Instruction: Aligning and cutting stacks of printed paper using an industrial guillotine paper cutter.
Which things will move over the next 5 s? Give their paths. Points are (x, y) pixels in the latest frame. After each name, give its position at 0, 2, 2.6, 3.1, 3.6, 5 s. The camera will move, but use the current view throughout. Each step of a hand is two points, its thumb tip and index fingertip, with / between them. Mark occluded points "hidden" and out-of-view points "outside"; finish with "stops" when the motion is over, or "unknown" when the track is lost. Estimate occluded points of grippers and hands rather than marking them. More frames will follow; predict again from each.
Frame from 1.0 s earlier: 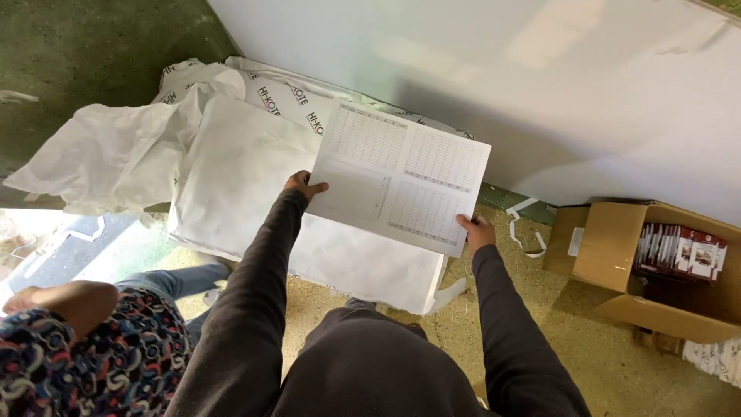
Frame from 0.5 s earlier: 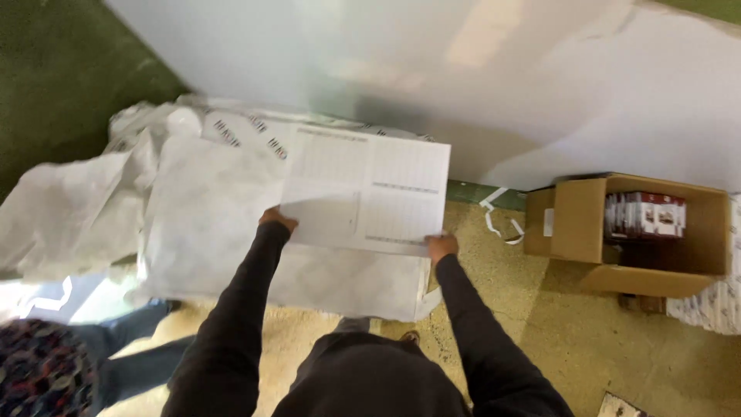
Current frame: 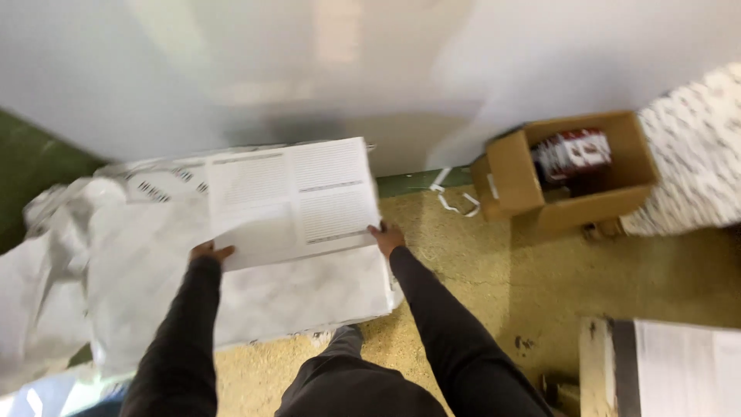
left hand: (228, 253)/(214, 246) outside outside outside outside outside
right hand: (365, 228)/(379, 226) outside outside outside outside outside

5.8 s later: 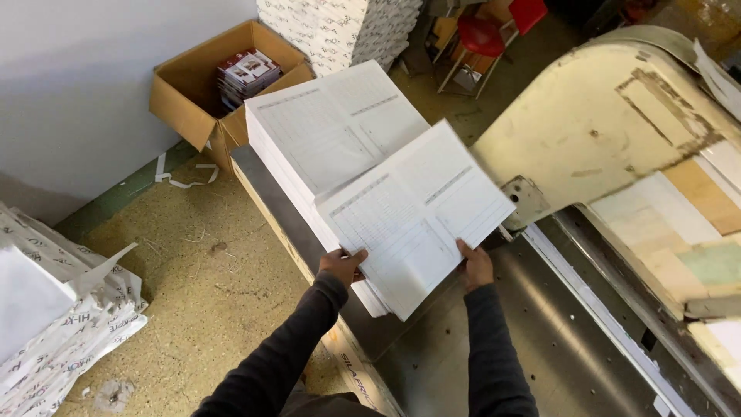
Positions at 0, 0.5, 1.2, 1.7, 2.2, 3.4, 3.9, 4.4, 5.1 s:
stack of printed forms: (417, 217) (411, 215) (403, 210) (404, 216) (408, 230) stops
left hand: (369, 250)/(359, 251) (362, 239)/(355, 249) (316, 93)/(284, 82) (313, 102)/(296, 78) (465, 301)/(461, 284) unknown
right hand: (466, 239)/(466, 236) (452, 229)/(453, 231) (445, 244)/(439, 247) (433, 253)/(432, 260) outside outside outside unknown

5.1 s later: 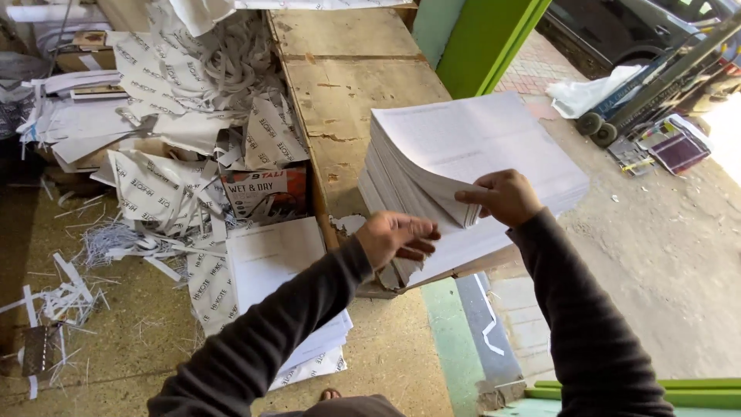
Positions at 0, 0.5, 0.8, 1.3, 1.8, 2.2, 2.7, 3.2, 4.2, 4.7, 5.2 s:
stack of printed table sheets: (475, 151) (484, 149) (485, 153) (489, 147) (226, 151) outside outside outside outside outside outside
left hand: (435, 227)/(437, 229) (459, 145)/(446, 182) (488, 151)/(450, 169) (447, 191)/(426, 178) (115, 358)/(99, 308) outside outside outside outside outside outside
right hand: (459, 192)/(468, 199) (510, 212)/(513, 211) (539, 204)/(478, 213) (520, 199)/(539, 185) (284, 224)/(285, 197) outside outside outside outside outside outside

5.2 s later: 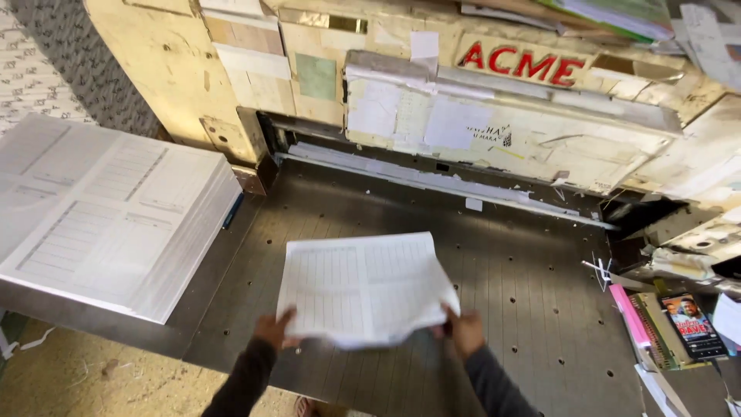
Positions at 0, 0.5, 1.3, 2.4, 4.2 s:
stack of printed table sheets: (365, 287) (368, 335) (383, 278) (366, 293) (339, 320)
left hand: (295, 308)/(286, 326) (303, 313)/(283, 312) (286, 302)/(256, 279) (289, 296)/(268, 285) (322, 380)/(304, 371)
right hand: (443, 305)/(441, 325) (431, 308)/(439, 303) (454, 307)/(483, 291) (440, 298)/(462, 288) (376, 317)/(382, 315)

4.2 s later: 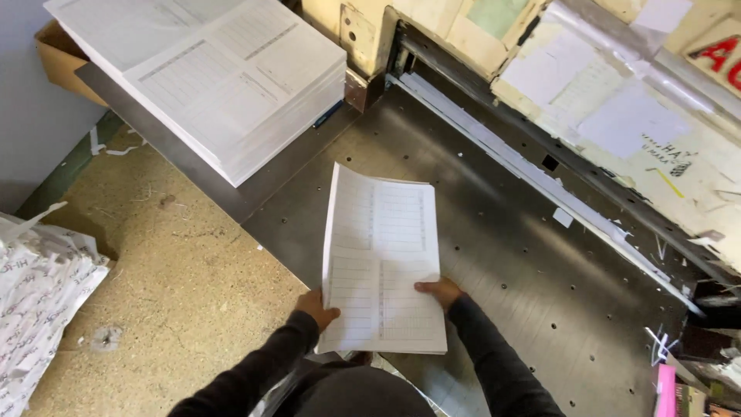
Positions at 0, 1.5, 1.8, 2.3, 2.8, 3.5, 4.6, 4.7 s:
stack of printed table sheets: (380, 264) (421, 212) (399, 246) (406, 233) (417, 245) (420, 232) (366, 260) (367, 267)
left hand: (345, 306)/(330, 291) (347, 229)/(338, 235) (352, 227)/(318, 193) (370, 222)/(340, 188) (370, 226)/(348, 196) (367, 240)/(349, 219) (331, 280)/(322, 285) (329, 289)/(320, 292)
right hand: (415, 279)/(418, 280) (474, 251)/(493, 227) (451, 245)/(481, 226) (446, 233)/(493, 216) (460, 249)/(498, 232) (437, 260)/(474, 240) (457, 295)/(434, 319) (434, 295)/(429, 303)

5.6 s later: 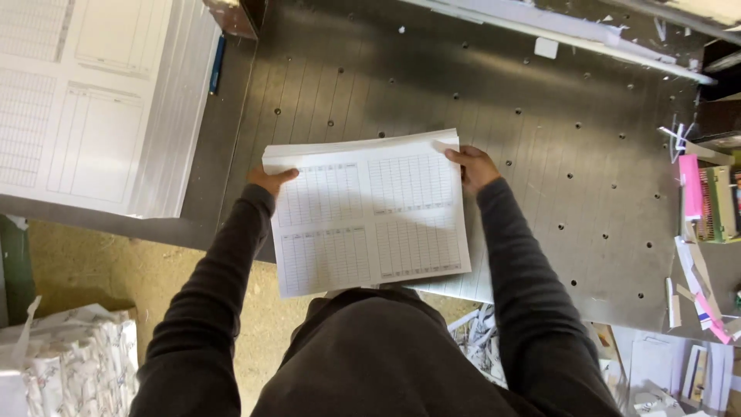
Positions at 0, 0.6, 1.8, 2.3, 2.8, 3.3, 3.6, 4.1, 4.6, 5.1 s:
stack of printed table sheets: (368, 214) (389, 195) (389, 210) (385, 200) (377, 198) (373, 189) (358, 194) (309, 228) (325, 234) (345, 254)
left hand: (303, 174)/(282, 165) (288, 192)/(260, 180) (308, 225)/(271, 202) (307, 216)/(276, 199) (299, 217)/(267, 196) (298, 214)/(269, 206) (296, 207)/(256, 204) (266, 253)/(249, 265) (291, 280)/(276, 300) (323, 305)/(321, 323)
right hand: (438, 158)/(446, 153) (493, 185)/(527, 169) (470, 206)/(496, 183) (469, 201)/(489, 178) (462, 197)/(478, 177) (456, 189)/(475, 166) (431, 158)/(460, 153) (338, 162)/(346, 146) (397, 248)/(401, 258) (388, 310)/(388, 296)

